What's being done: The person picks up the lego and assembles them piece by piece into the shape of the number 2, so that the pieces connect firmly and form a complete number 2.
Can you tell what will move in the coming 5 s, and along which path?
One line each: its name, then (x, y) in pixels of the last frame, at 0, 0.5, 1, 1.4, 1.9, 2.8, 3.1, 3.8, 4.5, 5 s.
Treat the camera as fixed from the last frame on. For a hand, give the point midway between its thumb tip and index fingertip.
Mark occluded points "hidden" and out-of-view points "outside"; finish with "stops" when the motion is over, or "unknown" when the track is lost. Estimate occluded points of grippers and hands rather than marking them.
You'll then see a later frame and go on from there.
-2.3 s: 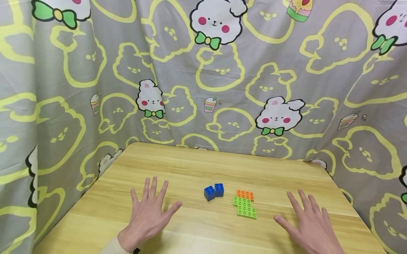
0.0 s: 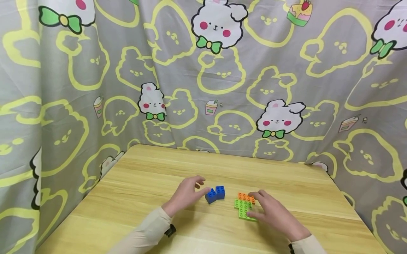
blue square lego brick: (211, 196) (211, 196) (211, 195) (211, 195) (211, 196) (209, 199) (209, 200) (217, 206) (223, 212) (226, 216)
flat green lego plate: (246, 214) (246, 214) (247, 215) (246, 216) (242, 218) (237, 219) (237, 219) (235, 220) (232, 222) (232, 224)
left hand: (209, 186) (211, 196) (211, 198) (210, 198) (211, 199) (208, 200) (209, 201) (216, 207) (223, 213) (226, 217)
right hand: (248, 207) (250, 218) (251, 219) (251, 220) (247, 223) (241, 223) (240, 224) (238, 224) (235, 225) (233, 226)

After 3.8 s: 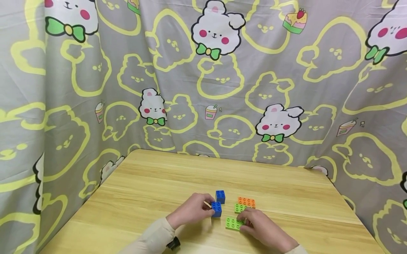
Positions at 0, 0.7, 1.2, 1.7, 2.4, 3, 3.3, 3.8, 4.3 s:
blue square lego brick: (217, 210) (223, 215) (226, 220) (227, 222) stops
flat green lego plate: (235, 224) (232, 226) (232, 228) (232, 230) (232, 234) stops
left hand: (216, 211) (223, 217) (226, 221) (227, 224) (227, 226) stops
right hand: (238, 228) (235, 229) (233, 230) (233, 232) (230, 225) (227, 225) stops

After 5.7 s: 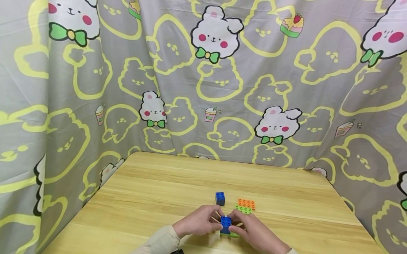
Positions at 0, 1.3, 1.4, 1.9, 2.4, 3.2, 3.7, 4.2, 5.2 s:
right hand: (227, 228) (227, 229) (227, 229) (227, 229) (227, 230) (227, 230) (228, 226) (239, 210) (245, 215)

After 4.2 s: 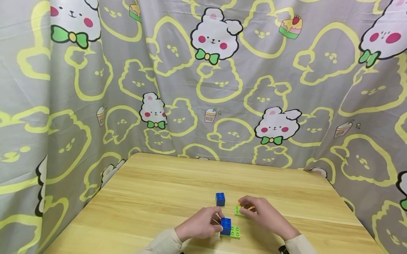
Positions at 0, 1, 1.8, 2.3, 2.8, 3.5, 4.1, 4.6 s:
left hand: (224, 229) (224, 229) (224, 229) (224, 228) (225, 226) (225, 225) (219, 217) (221, 216)
right hand: (239, 210) (245, 215) (245, 218) (245, 218) (246, 215) (245, 211) (243, 211) (239, 213)

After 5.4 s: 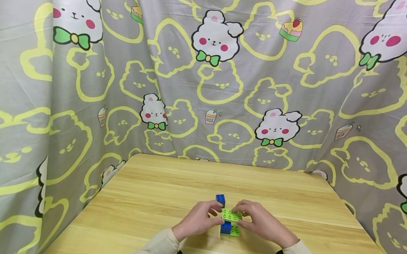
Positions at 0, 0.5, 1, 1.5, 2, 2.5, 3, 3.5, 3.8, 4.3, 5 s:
left hand: (225, 217) (225, 221) (225, 224) stops

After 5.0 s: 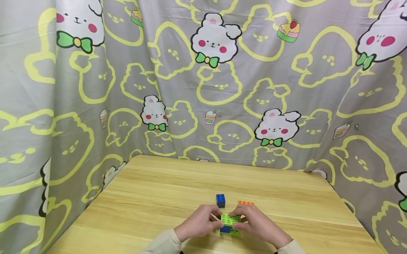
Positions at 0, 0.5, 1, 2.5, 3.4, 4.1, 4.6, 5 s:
blue square lego brick: (221, 200) (221, 200) (221, 200) (220, 200) (222, 198) (235, 199) (242, 203) (242, 209)
right hand: (230, 225) (230, 225) (230, 215) (219, 200) (220, 198) (233, 198) (240, 201) (241, 208)

